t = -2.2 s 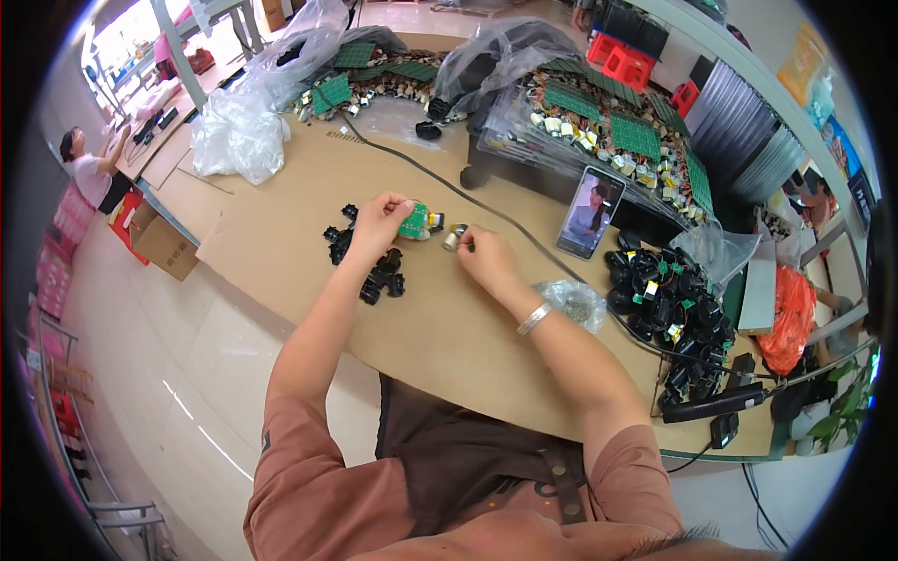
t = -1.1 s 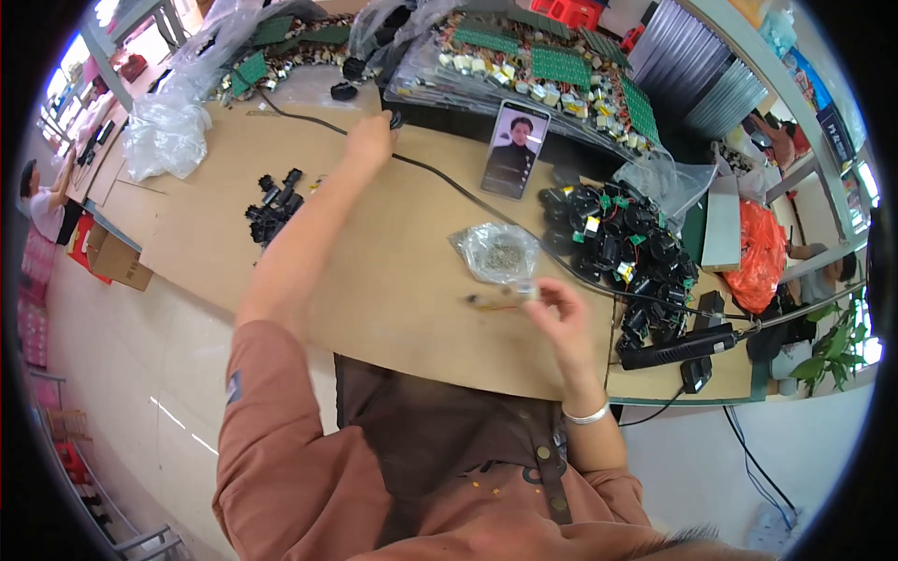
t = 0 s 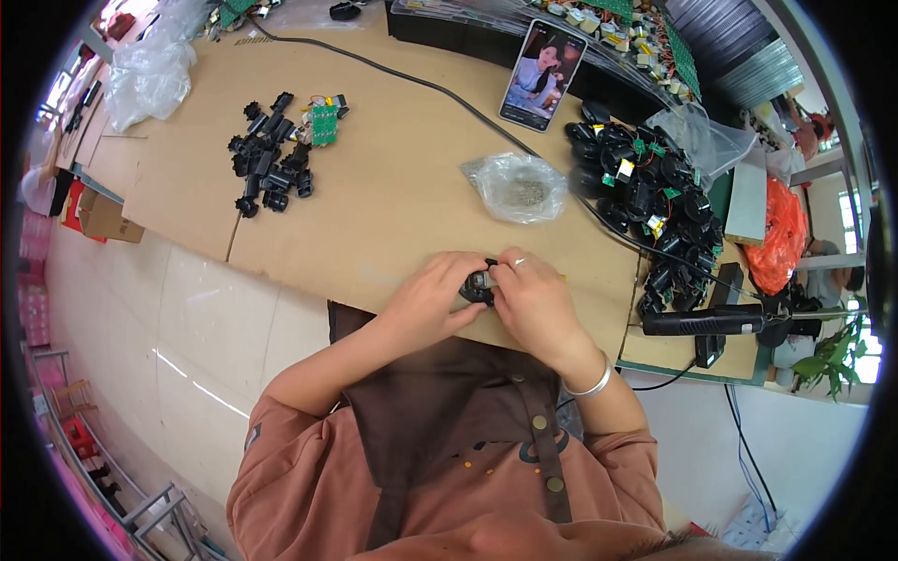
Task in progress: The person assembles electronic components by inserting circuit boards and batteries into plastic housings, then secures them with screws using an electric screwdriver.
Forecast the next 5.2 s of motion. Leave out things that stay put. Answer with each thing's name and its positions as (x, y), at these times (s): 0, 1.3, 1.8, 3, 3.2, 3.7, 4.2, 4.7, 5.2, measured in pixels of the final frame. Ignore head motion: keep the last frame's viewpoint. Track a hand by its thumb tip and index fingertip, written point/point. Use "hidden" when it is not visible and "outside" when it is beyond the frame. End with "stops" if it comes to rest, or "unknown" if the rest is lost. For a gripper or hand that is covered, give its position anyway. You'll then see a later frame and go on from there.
black electric screwdriver: (704, 321) (704, 321) (710, 320) (689, 321) (694, 320) (693, 305) (694, 295) (695, 300) (694, 305)
round black plastic housing: (478, 286) (482, 279) (482, 279) (482, 283) (508, 285) (530, 290) stops
small circuit board with wired battery and LED: (494, 280) (524, 276) (524, 276) (524, 276) (544, 275) (571, 277) (571, 277) hidden hidden
black plastic clip bracket: hidden (391, 255) (409, 266) (489, 278) (515, 282) (535, 287) stops
left hand: (480, 308)/(484, 265) (384, 245)/(380, 234) (401, 276)/(402, 253) (471, 294)/(468, 273) (499, 297)/(495, 277) (515, 191)/(514, 184) (533, 220)/(530, 213) (543, 268)/(543, 270) (538, 262)/(541, 268)
right hand: (502, 293)/(501, 278) (708, 341)/(734, 351) (717, 316)/(727, 303) (698, 339)/(712, 279) (693, 342)/(715, 273) (690, 308)/(719, 254) (703, 290)/(728, 246) (711, 310)/(742, 248) (717, 319)/(748, 258)

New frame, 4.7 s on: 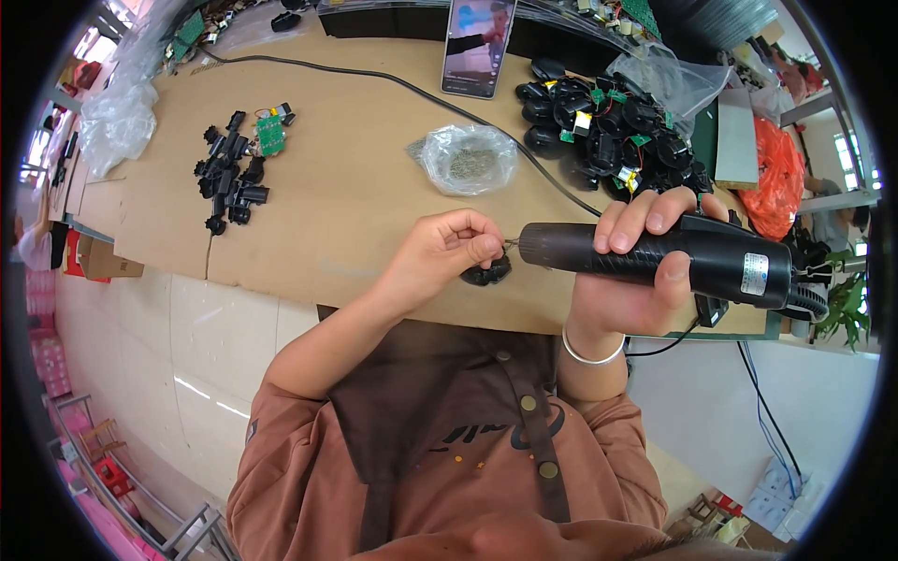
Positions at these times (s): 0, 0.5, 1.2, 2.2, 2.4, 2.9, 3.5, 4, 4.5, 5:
black electric screwdriver: (659, 257) (658, 263) (608, 236) (597, 232) (610, 233) (621, 247) (617, 232) (597, 222) (592, 227) (607, 241)
left hand: (496, 240)/(499, 243) (491, 235)/(497, 241) (483, 283)/(481, 253) (480, 285)/(481, 261) (480, 269)/(477, 247) (481, 272)/(483, 258) (474, 277)/(474, 254) (478, 288)/(481, 269) (478, 289)/(480, 270) (479, 269)/(481, 257)
right hand: (680, 267)/(715, 188) (688, 278)/(726, 200) (575, 242)/(615, 162) (563, 232)/(607, 174) (619, 239)/(641, 177) (655, 274)/(664, 183) (607, 233)/(631, 166) (562, 222)/(593, 164) (554, 224)/(599, 169) (638, 254)/(643, 171)

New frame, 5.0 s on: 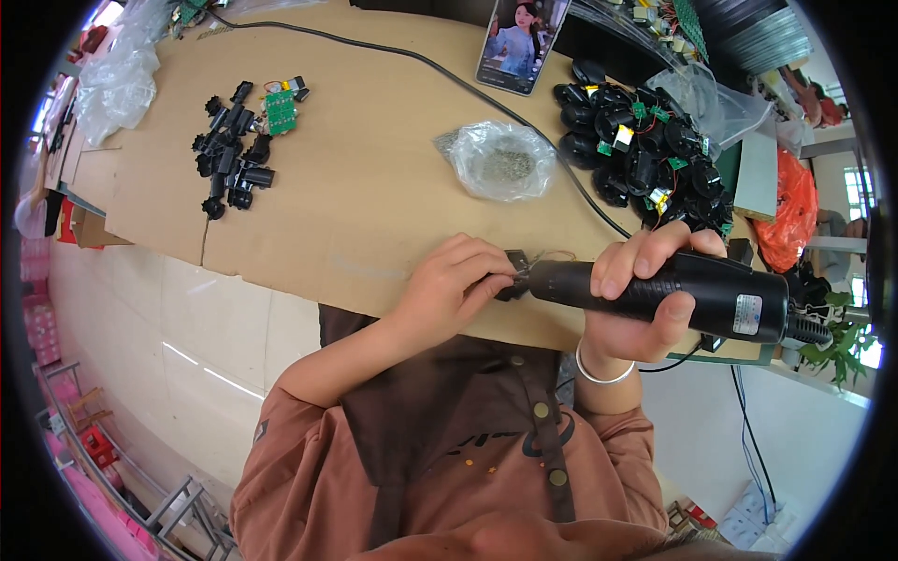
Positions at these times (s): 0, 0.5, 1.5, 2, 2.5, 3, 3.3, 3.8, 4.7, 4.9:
black electric screwdriver: (662, 293) (664, 302) (631, 263) (621, 269) (616, 264) (619, 263) (614, 255) (650, 274) (696, 311) (695, 312)
left hand: (503, 280)/(507, 269) (503, 283)/(506, 268) (497, 300)/(503, 283) (498, 299)/(501, 286) (498, 296)/(501, 283) (499, 295)/(500, 285) (497, 293)/(499, 283) (499, 294)/(502, 280) (501, 152)/(496, 143) (502, 157)/(495, 148)
right hand: (690, 312)/(705, 222) (688, 324)/(707, 234) (608, 273)/(655, 204) (597, 286)/(638, 220) (578, 271)/(616, 221) (581, 269)/(617, 203) (578, 266)/(604, 216) (645, 272)/(675, 206) (717, 317)/(729, 253) (729, 330)/(738, 262)

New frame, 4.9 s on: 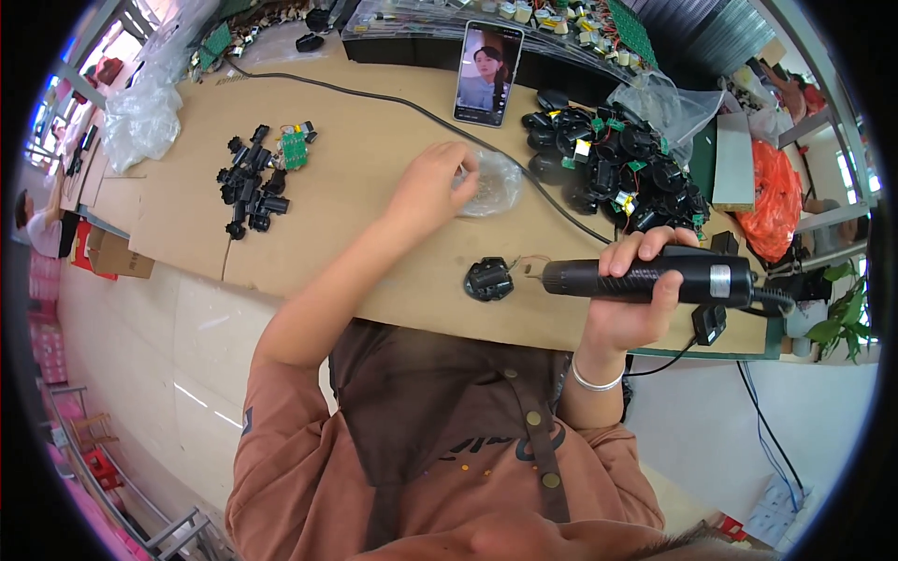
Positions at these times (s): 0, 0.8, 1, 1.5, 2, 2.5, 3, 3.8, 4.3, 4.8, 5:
black electric screwdriver: (650, 278) (637, 295) (633, 300) (582, 289) (548, 277) (523, 273) (526, 277) (693, 399) (691, 381) (669, 324) (668, 275)
round black plastic housing: (488, 279) (488, 279) (488, 279) (488, 277) (485, 276) (484, 277) (484, 273) (583, 243) (693, 210) hidden hidden
small circuit board with wired battery and LED: (529, 264) (529, 264) (529, 264) (529, 264) (529, 264) (529, 264) (529, 264) (502, 236) hidden hidden hidden
black plastic clip bracket: (488, 276) (489, 278) (489, 278) (489, 279) hidden hidden hidden (560, 232) (684, 205) hidden hidden
left hand: (476, 179)/(469, 172) (493, 285)/(493, 287) (491, 290)/(491, 293) (489, 308)/(489, 272) (488, 306)/(489, 277) (486, 306)/(489, 278) (483, 306)/(487, 277) (555, 269)/(568, 220) (685, 225)/(697, 198) (515, 164)/(522, 146) (296, 137)/(284, 129)

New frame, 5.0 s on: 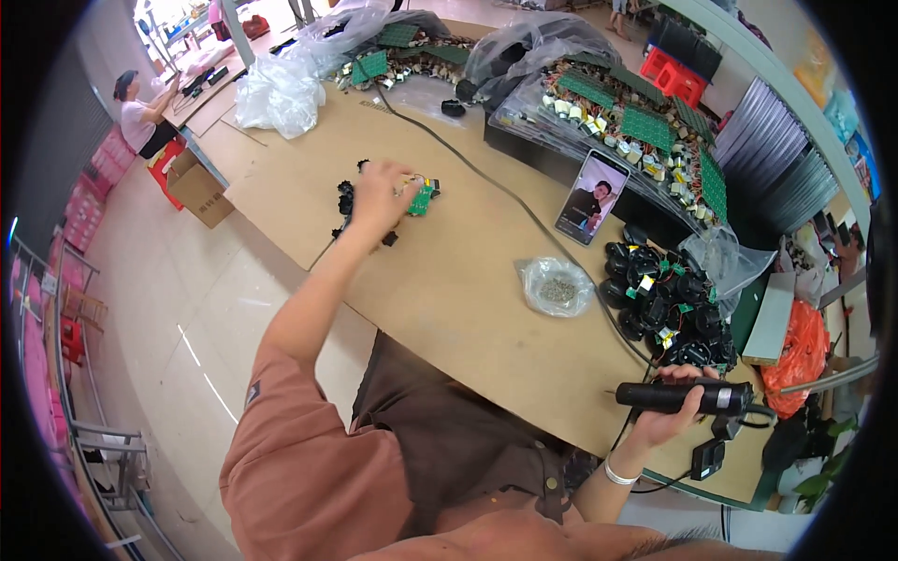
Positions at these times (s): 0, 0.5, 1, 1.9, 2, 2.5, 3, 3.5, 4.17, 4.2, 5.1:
black electric screwdriver: (682, 397) (685, 403) (703, 394) stops
green circuit board panel with batteries: (420, 199) (431, 203) (472, 230) (447, 198) (446, 199) (459, 208) (455, 224) (457, 209) (414, 155) (416, 156) (435, 189)
left hand: (423, 188)/(415, 177) (438, 195)/(430, 204) (466, 215)/(465, 230) (450, 181)/(451, 193) (450, 179)/(452, 192) (447, 195)/(439, 190) (443, 236)/(442, 230) (458, 227)/(457, 223) (412, 154)/(421, 157) (413, 155)/(421, 157) (433, 188)/(439, 190)
right hand: (699, 389)/(710, 364) (671, 411)/(669, 420) (484, 225)/(486, 226) (478, 196)/(475, 204) (475, 194)/(472, 200) (476, 205)/(476, 206) (475, 229)/(476, 233) (466, 202)/(467, 206) (471, 197)/(470, 191) (460, 200)/(460, 192) (465, 191)/(468, 199)

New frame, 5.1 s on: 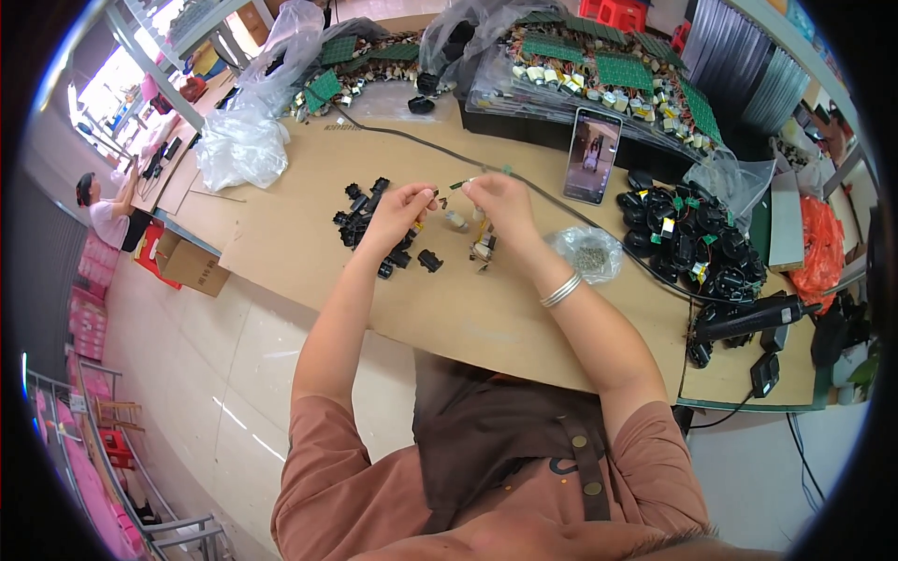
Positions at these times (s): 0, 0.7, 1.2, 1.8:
green circuit board panel with batteries: (434, 195) (426, 193) (426, 203) (479, 243)
small circuit board with wired battery and LED: (457, 185) (455, 198) (476, 196) (465, 196)
left hand: (429, 194)/(435, 194) (417, 180)/(417, 182) (423, 190)/(430, 192) (472, 233)/(482, 234)
right hand: (464, 187)/(469, 194) (461, 206)/(469, 213) (462, 205)/(466, 203) (481, 235)/(466, 254)

